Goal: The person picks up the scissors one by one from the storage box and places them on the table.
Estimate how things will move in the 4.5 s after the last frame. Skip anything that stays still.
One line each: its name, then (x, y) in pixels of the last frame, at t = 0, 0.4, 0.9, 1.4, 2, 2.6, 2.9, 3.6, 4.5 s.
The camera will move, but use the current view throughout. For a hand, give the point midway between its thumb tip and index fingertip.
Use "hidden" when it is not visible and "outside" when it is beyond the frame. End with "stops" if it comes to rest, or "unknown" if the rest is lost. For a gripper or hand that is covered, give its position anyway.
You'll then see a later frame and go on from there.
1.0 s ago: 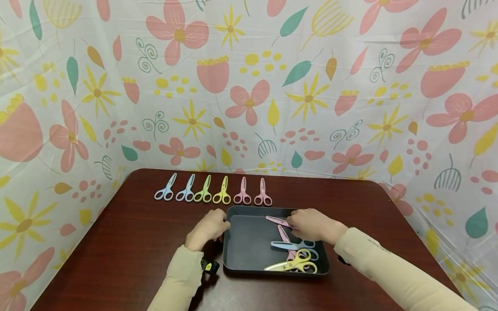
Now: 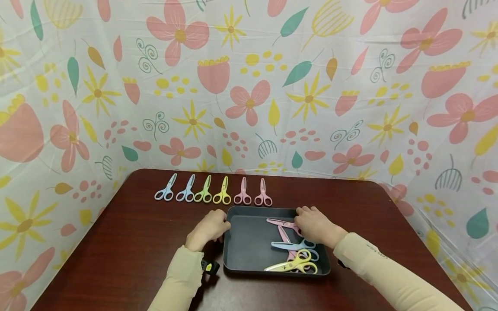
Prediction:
pink scissors: (289, 225) (288, 226) (291, 223) (297, 208) (294, 195) (294, 193) (295, 192) (286, 194) (282, 195)
right hand: (308, 228) (307, 233) (311, 229) (317, 215) (311, 204) (307, 199) (307, 198) (295, 201) (291, 202)

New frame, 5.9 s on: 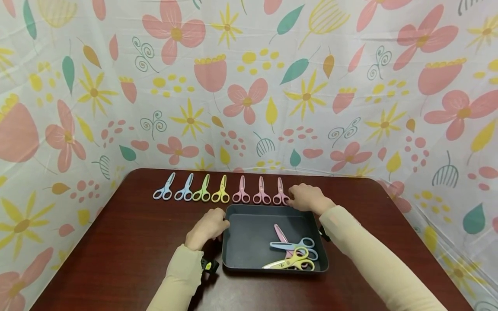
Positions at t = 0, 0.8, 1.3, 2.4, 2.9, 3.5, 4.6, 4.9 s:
yellow scissors: (290, 262) (290, 262) (290, 262) (291, 262) (292, 262) (291, 255) (312, 220) (315, 217)
right hand: (297, 201) (298, 223) (302, 245) (308, 264) (311, 263) (310, 259) (332, 232) (334, 228)

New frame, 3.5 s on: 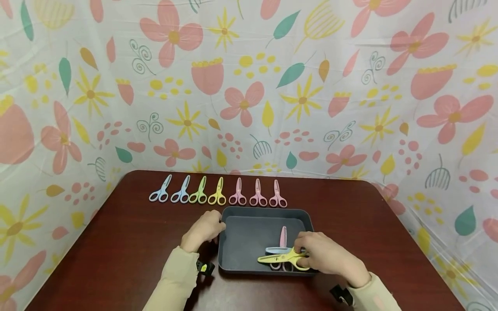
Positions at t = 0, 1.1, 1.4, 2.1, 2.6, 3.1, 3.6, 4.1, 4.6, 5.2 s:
yellow scissors: (286, 257) (307, 222) (311, 219) (312, 200) (307, 195) (300, 195) stops
right hand: (306, 261) (327, 234) (330, 230) (329, 211) (320, 201) (311, 203) (310, 205) (308, 205) (310, 199) (303, 205)

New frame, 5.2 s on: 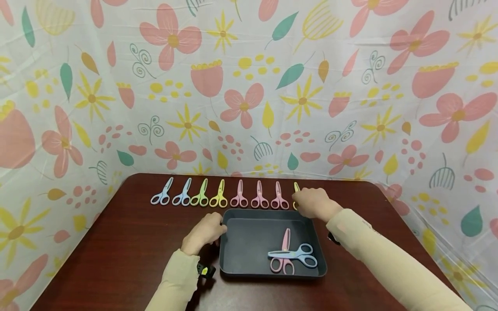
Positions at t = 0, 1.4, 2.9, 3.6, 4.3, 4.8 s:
light blue scissors: (293, 255) (292, 255) (293, 251) (315, 222) (339, 201) (330, 200)
right hand: (304, 206) (309, 254) (315, 251) (334, 225) (356, 207) (346, 208)

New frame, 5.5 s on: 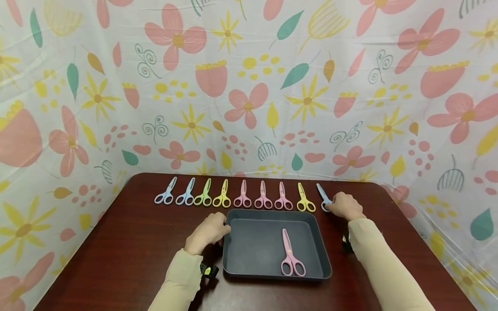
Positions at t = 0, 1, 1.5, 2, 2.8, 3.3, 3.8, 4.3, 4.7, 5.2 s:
pink scissors: (289, 254) (289, 254) (289, 254) (289, 254) (290, 252) (289, 253) (288, 254) (293, 248) (311, 233) (344, 216)
right hand: (339, 209) (339, 209) (335, 202) (312, 227) (304, 268) (306, 267) (309, 268) (314, 257) (331, 243) (363, 226)

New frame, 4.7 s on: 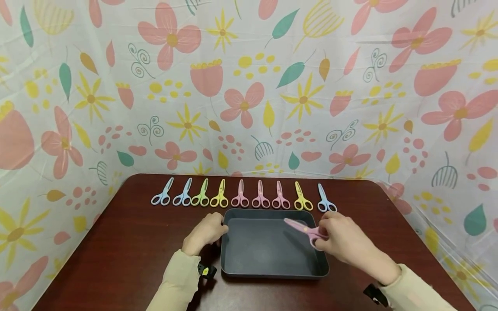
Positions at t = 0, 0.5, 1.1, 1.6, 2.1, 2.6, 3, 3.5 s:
pink scissors: (308, 232) (341, 214) (359, 207) (351, 204) (347, 201) stops
right hand: (328, 240) (360, 224) (373, 216) (363, 212) (359, 211) (358, 210) (358, 210) (354, 200)

